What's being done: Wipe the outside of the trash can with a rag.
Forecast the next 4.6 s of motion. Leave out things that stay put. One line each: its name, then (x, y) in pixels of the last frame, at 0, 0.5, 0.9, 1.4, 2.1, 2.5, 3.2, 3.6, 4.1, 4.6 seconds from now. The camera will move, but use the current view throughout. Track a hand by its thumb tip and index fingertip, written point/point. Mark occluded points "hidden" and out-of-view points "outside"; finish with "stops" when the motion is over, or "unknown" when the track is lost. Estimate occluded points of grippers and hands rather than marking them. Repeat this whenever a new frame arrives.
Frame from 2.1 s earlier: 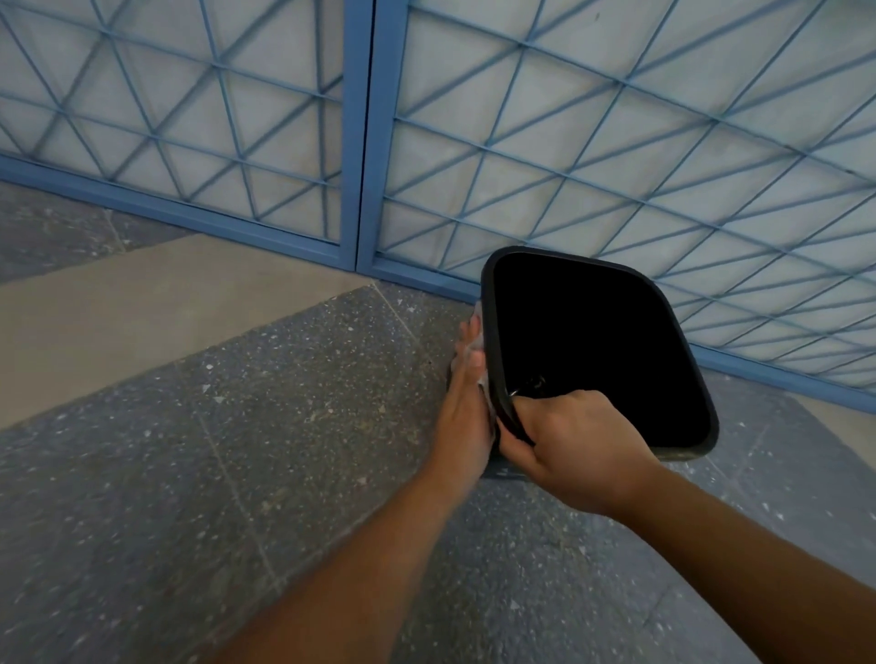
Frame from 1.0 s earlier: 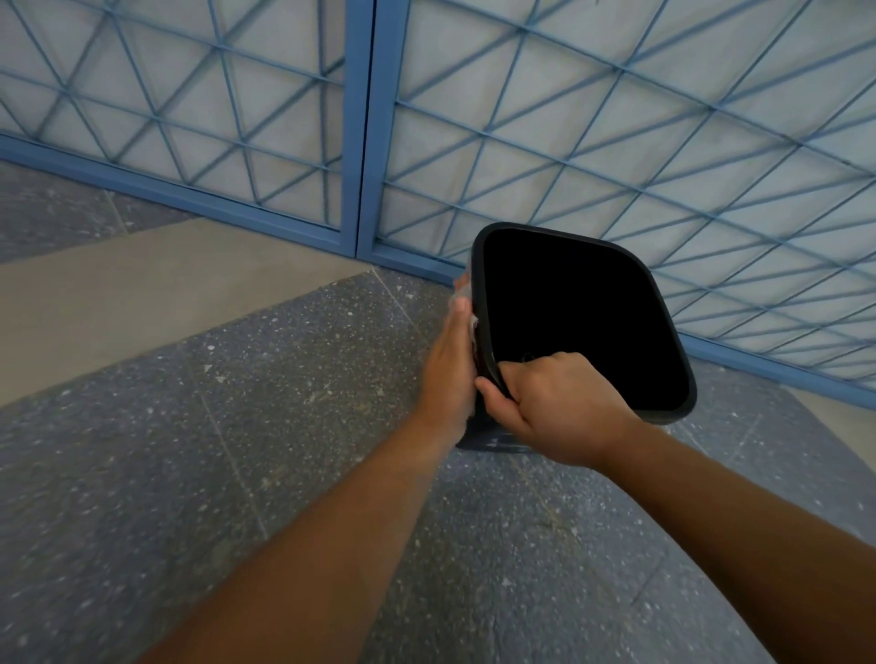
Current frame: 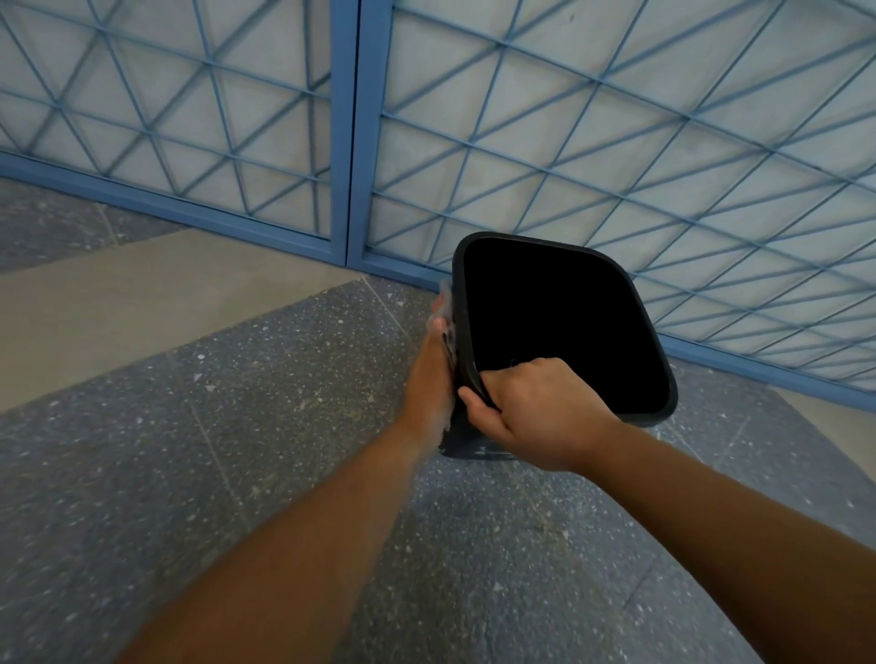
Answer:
gray rag: (448, 329) (443, 307) (438, 314) (436, 299) (438, 319) (439, 309) (437, 292) (438, 314) (429, 292) (435, 301)
left hand: (441, 304)/(460, 291) (441, 289)/(469, 290) (440, 296)/(471, 296) (442, 289)/(474, 298) (434, 304)/(463, 299) (431, 290)/(465, 295) (439, 285)/(469, 284) (439, 290)/(472, 289) (438, 285)/(466, 282) (429, 279)/(464, 286)

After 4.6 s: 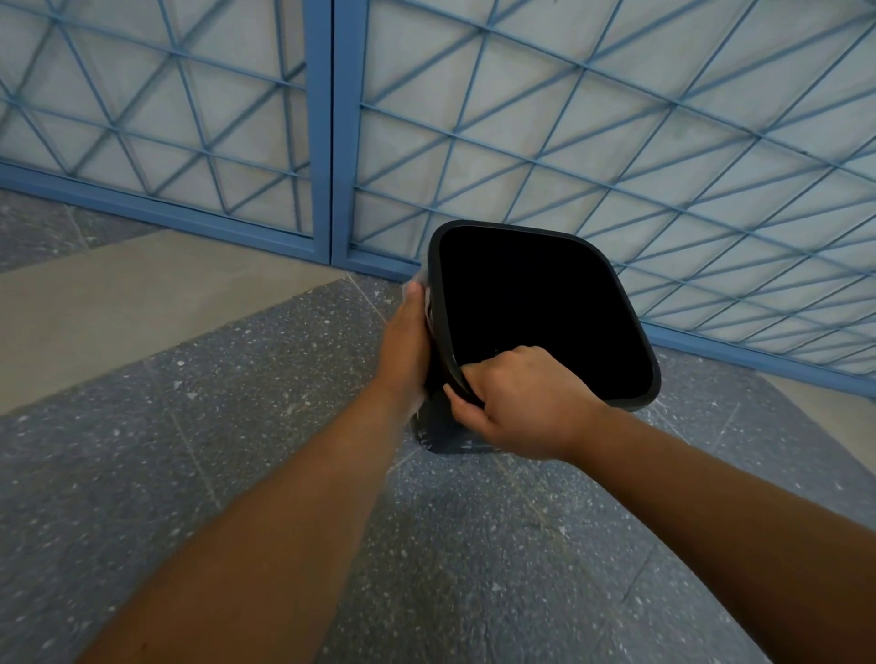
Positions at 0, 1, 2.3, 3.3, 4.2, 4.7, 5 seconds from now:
gray rag: (423, 298) (423, 284) (420, 278) (418, 297) (428, 330) (426, 329) (423, 307)
left hand: (416, 276)/(453, 282) (420, 264)/(455, 278) (415, 275)/(462, 286) (421, 295)/(441, 274) (427, 328)/(434, 311) (416, 313)/(428, 293) (405, 276)/(434, 270)

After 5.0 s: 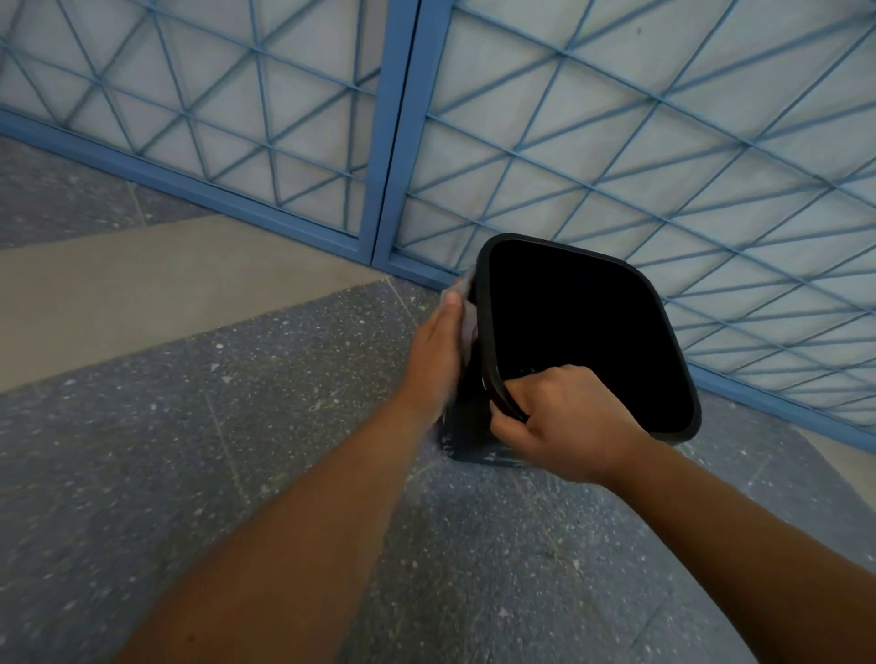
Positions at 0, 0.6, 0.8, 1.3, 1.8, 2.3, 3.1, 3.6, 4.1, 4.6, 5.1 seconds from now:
black plastic trash can: (571, 345) (556, 342) (556, 336) (555, 332) (558, 336) (564, 343) stops
gray rag: (465, 320) (433, 402) (453, 385) (450, 367) (460, 383) (445, 365) (446, 370) (459, 374) (441, 364) (447, 375) (454, 372)
left hand: (453, 288)/(480, 284) (417, 367)/(435, 346) (434, 342)/(442, 338) (444, 335)/(432, 334) (459, 367)/(454, 334) (438, 335)/(441, 322) (444, 347)/(440, 327) (464, 356)/(456, 330) (440, 344)/(444, 329) (450, 364)/(442, 333) (458, 360)/(446, 328)
right hand: (487, 405)/(533, 425) (467, 378)/(496, 386) (483, 365)/(504, 395) (485, 371)/(506, 401) (488, 377)/(514, 408) stops

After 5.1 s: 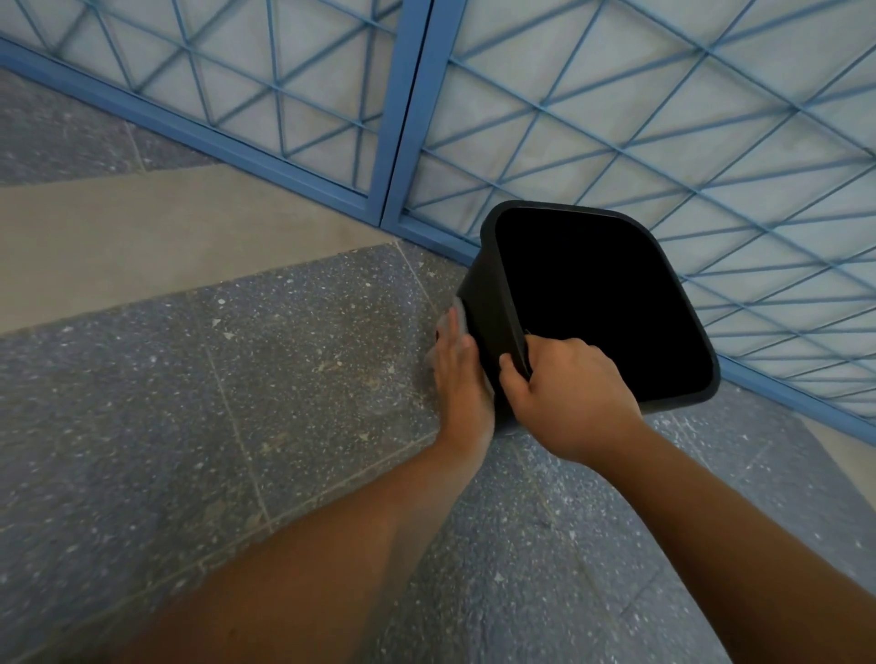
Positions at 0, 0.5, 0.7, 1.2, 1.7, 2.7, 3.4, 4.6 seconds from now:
left hand: (469, 327)/(456, 294) (448, 316)/(448, 300) (471, 329)/(458, 293) (453, 314)/(457, 305) (465, 326)/(457, 293) (454, 315)/(450, 298) (451, 314)/(453, 301) (462, 318)/(456, 293)

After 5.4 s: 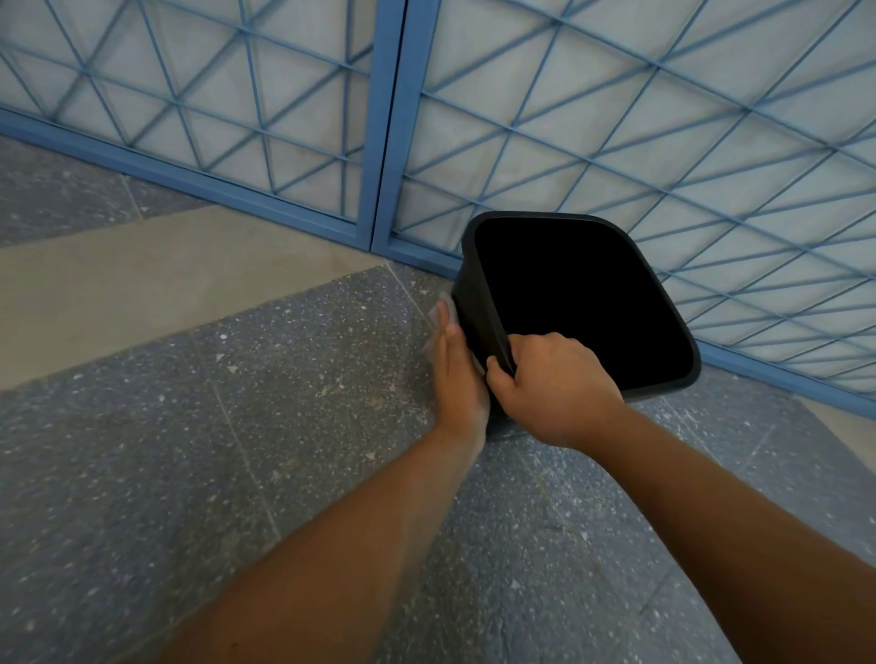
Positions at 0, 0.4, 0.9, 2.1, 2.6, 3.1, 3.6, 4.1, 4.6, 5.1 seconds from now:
black plastic trash can: (568, 316) (566, 313) (564, 312) (564, 322) (564, 334) (571, 337) (581, 323) (593, 325) stops
gray rag: (454, 329) (447, 334) (472, 300) (455, 325) (384, 392) (441, 401) (463, 371) (479, 357) (475, 350) (472, 360)
left hand: (453, 312)/(445, 282) (458, 317)/(448, 296) (461, 256)/(463, 237) (456, 302)/(469, 297) (377, 350)/(389, 357) (431, 364)/(435, 355) (451, 356)/(443, 327) (471, 340)/(466, 311) (459, 322)/(463, 304) (463, 327)/(469, 309)
right hand: (486, 352)/(511, 379) (482, 350)/(512, 377) (485, 357)/(514, 384) (485, 344)/(522, 382) (481, 383)/(500, 375) (521, 298)/(558, 342) (538, 290)/(572, 330) (571, 282)/(596, 322) (564, 289)/(594, 331) (567, 293)/(600, 335)

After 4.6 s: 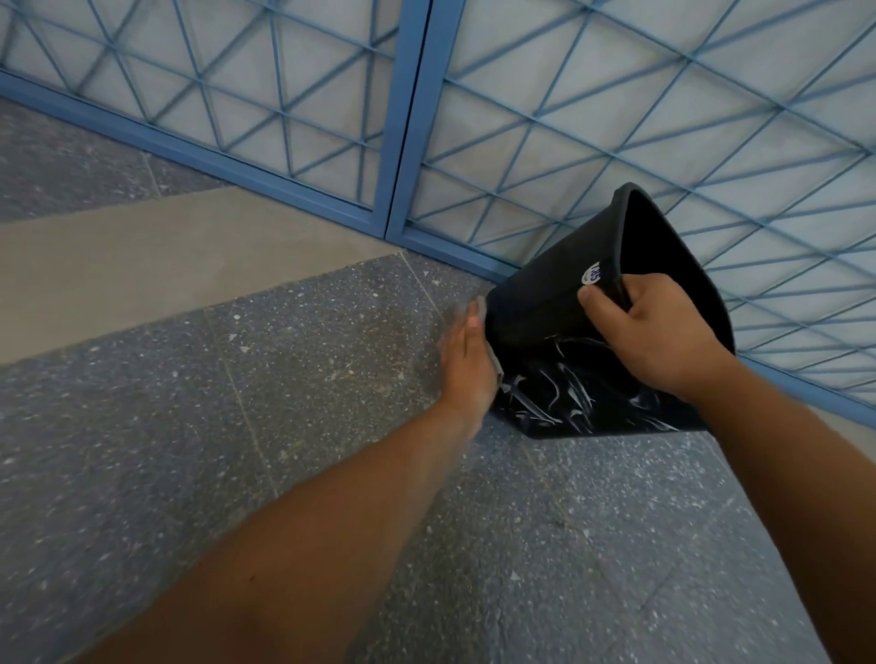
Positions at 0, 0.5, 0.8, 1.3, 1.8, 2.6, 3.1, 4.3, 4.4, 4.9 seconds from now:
black plastic trash can: (610, 322) (613, 322) (608, 324) (618, 321) (616, 320) (619, 317) (624, 318) (582, 319) (587, 318) (615, 337)
gray rag: (486, 342) (482, 352) (473, 361) (491, 341) (491, 337) (506, 328) (522, 318) (391, 338) (402, 336) (424, 346)
left hand: (472, 313)/(476, 295) (475, 318)/(482, 301) (466, 331)/(466, 310) (485, 326)/(481, 303) (487, 318)/(489, 294) (504, 307)/(524, 274) (529, 327)/(528, 281) (387, 292)/(396, 319) (399, 284)/(403, 308) (419, 306)/(426, 311)
right hand: (581, 283)/(609, 327) (584, 287)/(616, 331) (560, 299)/(590, 337) (571, 288)/(595, 322) (578, 283)/(606, 320) (556, 294)/(580, 327) (577, 285)/(601, 326) (468, 271)/(501, 310) (494, 321)/(525, 335) (556, 365)/(578, 381)

